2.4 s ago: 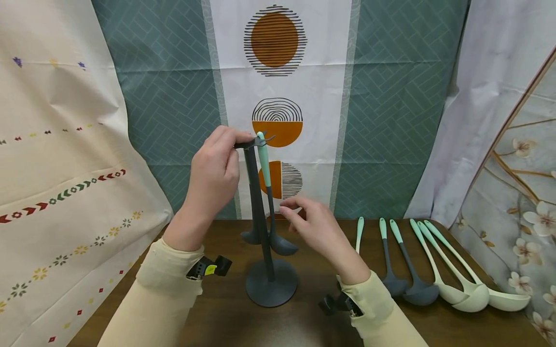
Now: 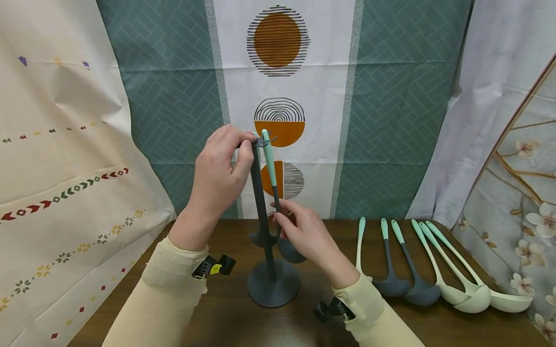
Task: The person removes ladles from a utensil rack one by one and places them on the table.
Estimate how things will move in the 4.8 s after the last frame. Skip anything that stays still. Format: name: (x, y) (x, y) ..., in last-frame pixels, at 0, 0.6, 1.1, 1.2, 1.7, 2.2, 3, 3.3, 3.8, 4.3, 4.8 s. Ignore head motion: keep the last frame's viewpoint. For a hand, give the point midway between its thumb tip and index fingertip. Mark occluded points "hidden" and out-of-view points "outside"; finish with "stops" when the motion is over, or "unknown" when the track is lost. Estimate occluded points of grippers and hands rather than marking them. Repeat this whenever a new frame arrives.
dark gray ladle with mint handle: (277, 200) (278, 200) (280, 200) (281, 200) (281, 199) (286, 195) (299, 191) (299, 192) stops
left hand: (248, 142) (248, 141) (249, 141) (249, 141) (249, 141) (249, 142) (247, 142) (240, 140) (234, 139) (231, 138) (238, 139)
right hand: (270, 212) (272, 212) (273, 211) (275, 211) (275, 211) (282, 207) (291, 203) (292, 203) (293, 204) stops

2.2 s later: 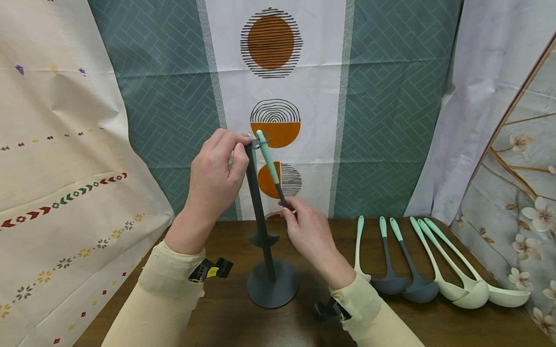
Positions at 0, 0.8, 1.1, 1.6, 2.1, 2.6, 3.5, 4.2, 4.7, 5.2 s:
dark gray ladle with mint handle: (281, 196) (295, 191) (295, 192) (296, 193) (294, 194) (293, 196) (297, 218) (308, 227) (313, 232) (318, 238)
dark gray utensil rack: (263, 231) (263, 232) (259, 232) (257, 232) (254, 232) stops
left hand: (242, 143) (240, 144) (233, 142) (228, 141) (224, 141) (231, 141) stops
right hand: (278, 208) (287, 203) (288, 203) (289, 204) (288, 207) (287, 207) (292, 223) (305, 229) (309, 235) (314, 239)

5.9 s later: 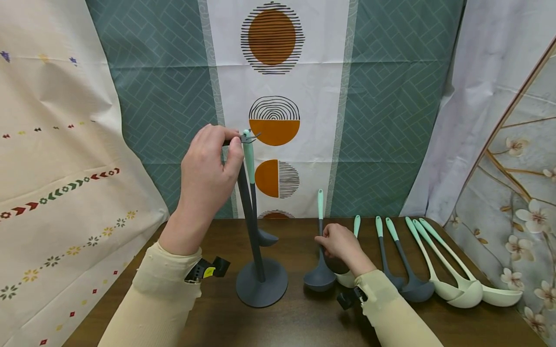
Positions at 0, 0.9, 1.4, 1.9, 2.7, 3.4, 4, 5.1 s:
dark gray ladle with mint handle: (321, 242) (326, 250) (326, 254) (324, 256) stops
left hand: (234, 139) (234, 138) (234, 139) (234, 140) (233, 139) (232, 139) (232, 139) (219, 138)
right hand: (318, 243) (323, 252) (325, 256) (326, 258) (326, 247) (303, 223) (271, 207) (251, 200)

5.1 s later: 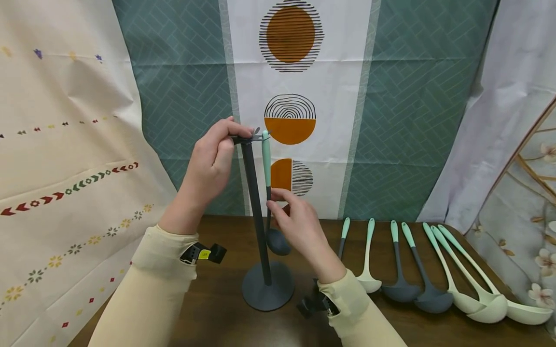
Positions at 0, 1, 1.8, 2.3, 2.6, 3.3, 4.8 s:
dark gray ladle with mint handle: (268, 197) (275, 200) (282, 198) (284, 200) (285, 202) (294, 211) (298, 234)
left hand: (235, 136) (242, 134) (249, 133) (248, 135) stops
right hand: (265, 199) (266, 200) (271, 200) (273, 200) (276, 202) (286, 210) (292, 228)

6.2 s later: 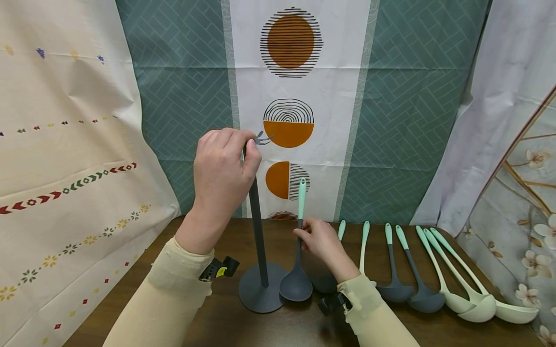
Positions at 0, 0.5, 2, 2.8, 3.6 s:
dark gray ladle with mint handle: (300, 239) (301, 241) (309, 252) (310, 257) (311, 261)
right hand: (295, 235) (297, 236) (309, 247) (310, 254) (312, 258)

